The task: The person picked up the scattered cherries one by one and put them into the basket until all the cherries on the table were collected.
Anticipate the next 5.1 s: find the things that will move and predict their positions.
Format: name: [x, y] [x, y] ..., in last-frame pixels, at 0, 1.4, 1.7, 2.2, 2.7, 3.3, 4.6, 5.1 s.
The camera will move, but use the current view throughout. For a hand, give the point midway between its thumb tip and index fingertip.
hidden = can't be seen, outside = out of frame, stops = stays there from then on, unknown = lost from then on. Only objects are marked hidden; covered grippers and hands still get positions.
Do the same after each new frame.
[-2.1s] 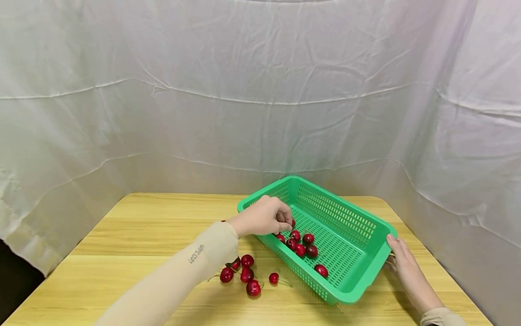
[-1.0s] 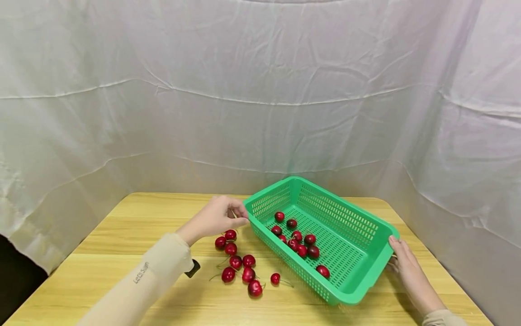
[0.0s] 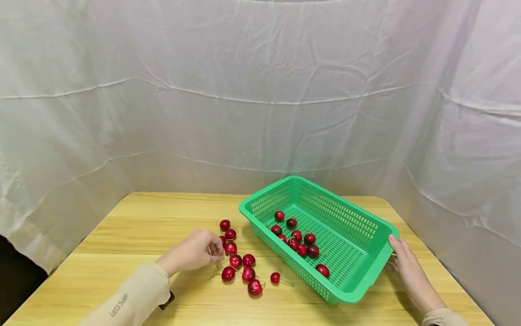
pair of red cherries: [233, 254] [232, 255] [231, 255] [228, 252] [225, 250] [224, 243] [301, 222] [312, 233]
left hand: [224, 261] [222, 264] [219, 262] [217, 257] [215, 254] [213, 243] [294, 221] [311, 233]

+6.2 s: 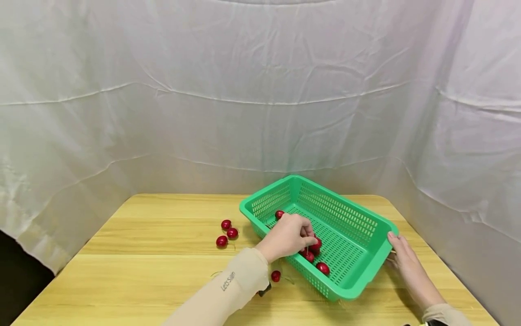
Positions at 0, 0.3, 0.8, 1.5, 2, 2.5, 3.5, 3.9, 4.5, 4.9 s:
pair of red cherries: [313, 250] [319, 258] [322, 261] stops
red cherry: [230, 273] [230, 273] [230, 273] [230, 273] [230, 273] [230, 273] [231, 273] [221, 280] [232, 231] [245, 215]
left hand: [315, 243] [317, 243] [317, 238] [270, 230] [239, 244] [216, 274] [214, 277] [214, 266] [226, 226] [233, 211]

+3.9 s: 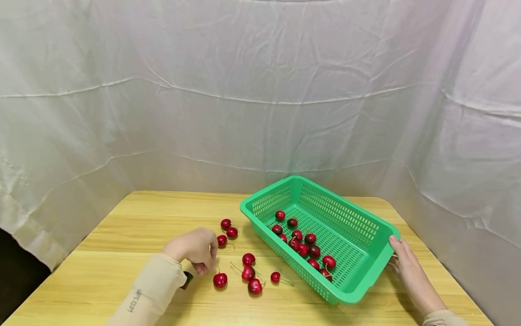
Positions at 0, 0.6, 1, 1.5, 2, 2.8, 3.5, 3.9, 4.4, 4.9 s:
red cherry: [220, 281] [232, 231] [245, 215] [256, 222] [257, 216] [265, 215] [279, 231] [288, 239] stops
left hand: [213, 266] [226, 225] [233, 211] [243, 217] [245, 212] [260, 208] [268, 212] [263, 212] [241, 213] [220, 225]

